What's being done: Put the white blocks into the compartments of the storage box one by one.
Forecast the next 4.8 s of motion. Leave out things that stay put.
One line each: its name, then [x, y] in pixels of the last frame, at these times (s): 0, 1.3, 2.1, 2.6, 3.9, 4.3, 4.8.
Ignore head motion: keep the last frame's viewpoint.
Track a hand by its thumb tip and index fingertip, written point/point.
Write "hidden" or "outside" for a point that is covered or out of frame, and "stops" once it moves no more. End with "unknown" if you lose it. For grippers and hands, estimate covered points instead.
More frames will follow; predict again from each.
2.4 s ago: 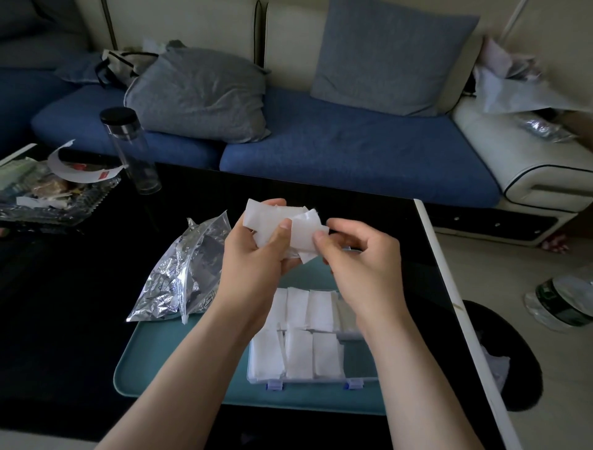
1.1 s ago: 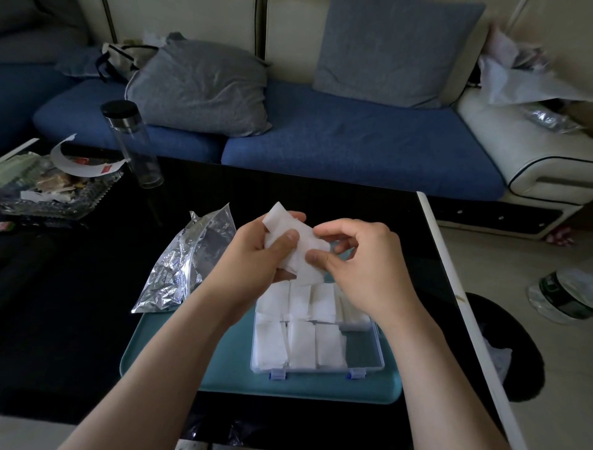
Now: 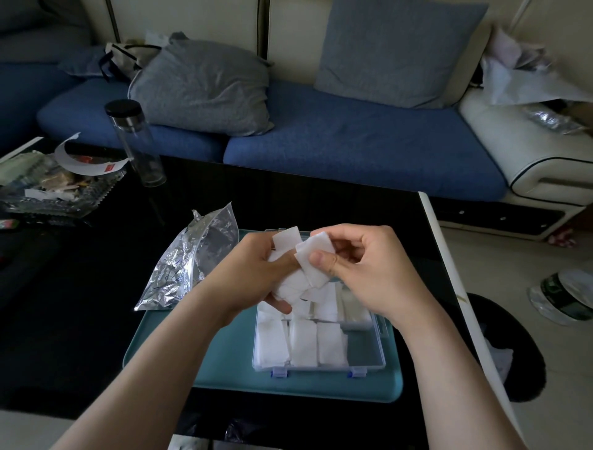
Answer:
stack of white pads: [301, 263] [315, 266] [320, 248] [311, 255] [310, 235] [314, 231] [313, 236]
left hand: [309, 250]/[308, 264] [312, 279]/[318, 274] [306, 253]/[307, 264] [307, 250]/[317, 253] [293, 241]/[307, 204] [300, 238]/[314, 211] [298, 256]/[292, 222]
right hand: [313, 256]/[311, 235] [341, 222]/[338, 207] [345, 219]/[340, 208] [321, 236]/[317, 228] [320, 228]/[326, 216] [324, 221]/[327, 207] [340, 224]/[326, 212]

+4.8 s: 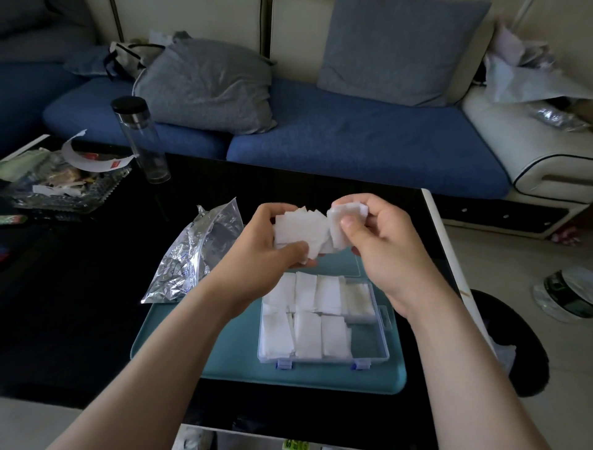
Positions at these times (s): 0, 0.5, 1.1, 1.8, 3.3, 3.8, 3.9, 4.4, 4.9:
stack of white pads: [318, 229] [315, 242] [319, 225] [312, 220] [307, 225] [322, 228] [317, 230] [307, 243] [302, 246]
left hand: [303, 249]/[297, 216] [305, 246]/[312, 239] [294, 229]/[303, 227] [293, 225]/[309, 213] [293, 221]/[304, 218] [300, 247]/[311, 231] [302, 247]/[314, 231] [294, 239]/[308, 237] [284, 232]/[293, 250]
right hand: [345, 217]/[331, 205] [318, 237]/[312, 217] [347, 200]/[348, 199] [322, 217]/[323, 213] [326, 211]/[318, 208] [355, 204]/[349, 199] [334, 216]/[330, 206] [311, 243]/[303, 231] [302, 264]/[304, 239]

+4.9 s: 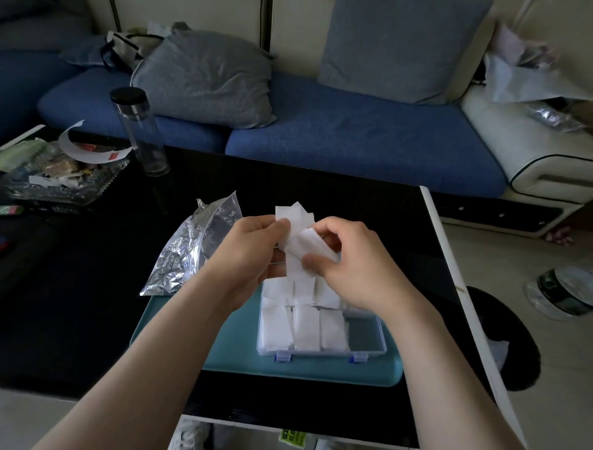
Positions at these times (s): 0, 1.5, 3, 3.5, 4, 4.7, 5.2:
stack of white pads: [302, 239] [322, 219] [318, 222] [320, 220] [325, 222] [324, 222] [318, 222]
left hand: [285, 225]/[293, 243] [312, 231]/[326, 225] [297, 209]/[304, 220] [295, 213]/[297, 216] [285, 214]/[290, 218] [266, 205]/[275, 212] [287, 209]/[298, 219]
right hand: [302, 258]/[304, 233] [320, 224]/[321, 214] [313, 222]/[321, 210] [317, 220]/[325, 209] [329, 221]/[337, 210] [329, 223]/[337, 211] [314, 219]/[326, 210]

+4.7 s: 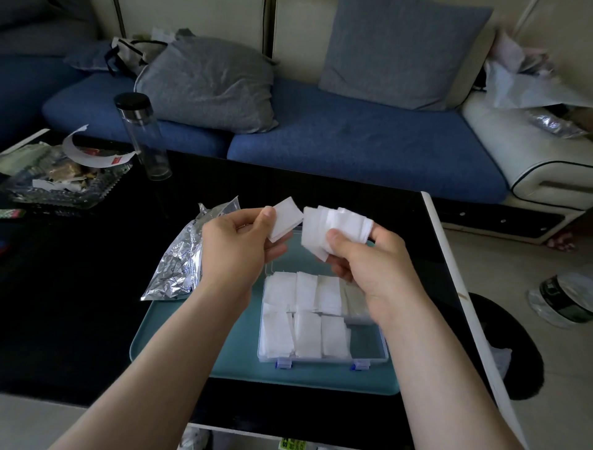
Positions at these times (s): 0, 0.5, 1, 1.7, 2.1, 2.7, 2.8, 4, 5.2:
stack of white pads: [326, 228] [320, 228] [305, 241] [297, 243] [304, 250] [343, 288] [349, 304] [361, 338] [364, 334]
left hand: [268, 210]/[276, 218] [289, 215]/[300, 225] [292, 243]/[317, 242] [314, 244]/[322, 252] [328, 270]/[325, 281] [355, 323]/[358, 277] [366, 347]/[365, 279] [333, 360]/[340, 336] [268, 268]/[280, 242]
right hand: [331, 229]/[339, 218] [316, 225]/[328, 216] [304, 240]/[322, 211] [288, 280]/[300, 203] [293, 298]/[293, 222] [370, 312]/[349, 264] [356, 306]/[345, 290] [366, 320]/[365, 317] [394, 295]/[371, 298]

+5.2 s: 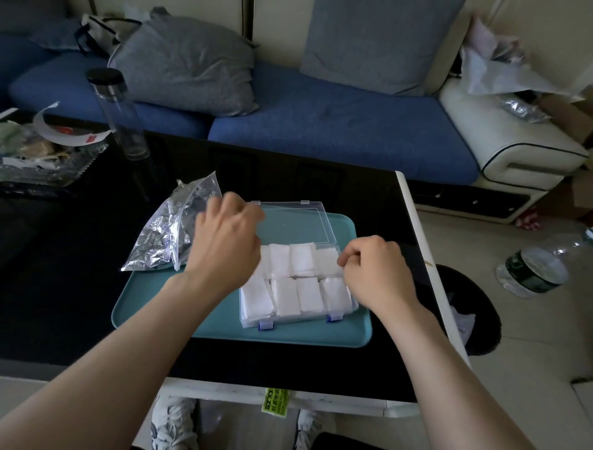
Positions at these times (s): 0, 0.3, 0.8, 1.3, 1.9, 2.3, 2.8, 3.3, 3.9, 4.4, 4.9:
silver foil bag: [171, 227] [175, 222] [201, 234] [192, 243] [196, 237] [197, 240] [199, 241] [197, 230] [197, 242] [191, 223] [194, 229]
small bunch of white pads: hidden hidden hidden hidden hidden [212, 230] [219, 233] [210, 242] [196, 259] [197, 224] [220, 206]
left hand: [243, 234]/[255, 211] [204, 227]/[179, 200] [181, 220]/[185, 205] [181, 231]/[164, 229] [170, 226]/[167, 234] [178, 232]/[192, 230] [189, 233]/[197, 235] [184, 220]/[170, 224] [176, 253]/[169, 237] [167, 231]/[155, 219] [197, 226]/[150, 208]
right hand: [360, 256]/[341, 260] [315, 246]/[291, 250] [228, 265]/[203, 258] [221, 246]/[220, 250] [208, 243]/[192, 231] [206, 237]/[207, 233] [195, 234]/[209, 233] [226, 244]/[208, 237] [197, 254]/[184, 252] [203, 219]/[186, 210] [229, 201]/[224, 194]

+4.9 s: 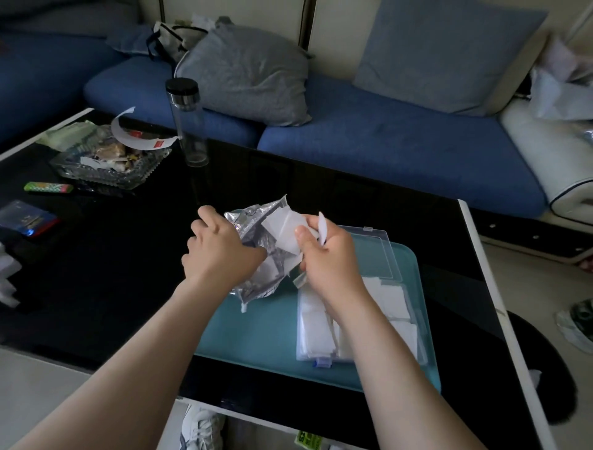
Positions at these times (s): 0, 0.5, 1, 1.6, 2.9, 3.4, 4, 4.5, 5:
silver foil bag: [258, 251] [268, 262] stops
small bunch of white pads: [291, 231] [335, 227] [366, 258] [371, 283] [354, 279] [352, 276] [341, 271] [356, 274] [357, 291]
left hand: [264, 248]/[219, 225] [315, 207]/[321, 223] [354, 242]/[376, 259] [362, 275]/[379, 283] [352, 291]/[365, 287] [341, 254]/[354, 269] [333, 263]/[349, 265] [367, 281]/[369, 279] [348, 272]/[379, 289]
right hand: [302, 227]/[295, 218] [337, 231]/[333, 218] [382, 264]/[392, 242] [375, 275]/[375, 261] [342, 308]/[357, 249] [373, 278]/[372, 277] [394, 283]/[385, 262] [394, 262]/[398, 228] [357, 279]/[369, 261]

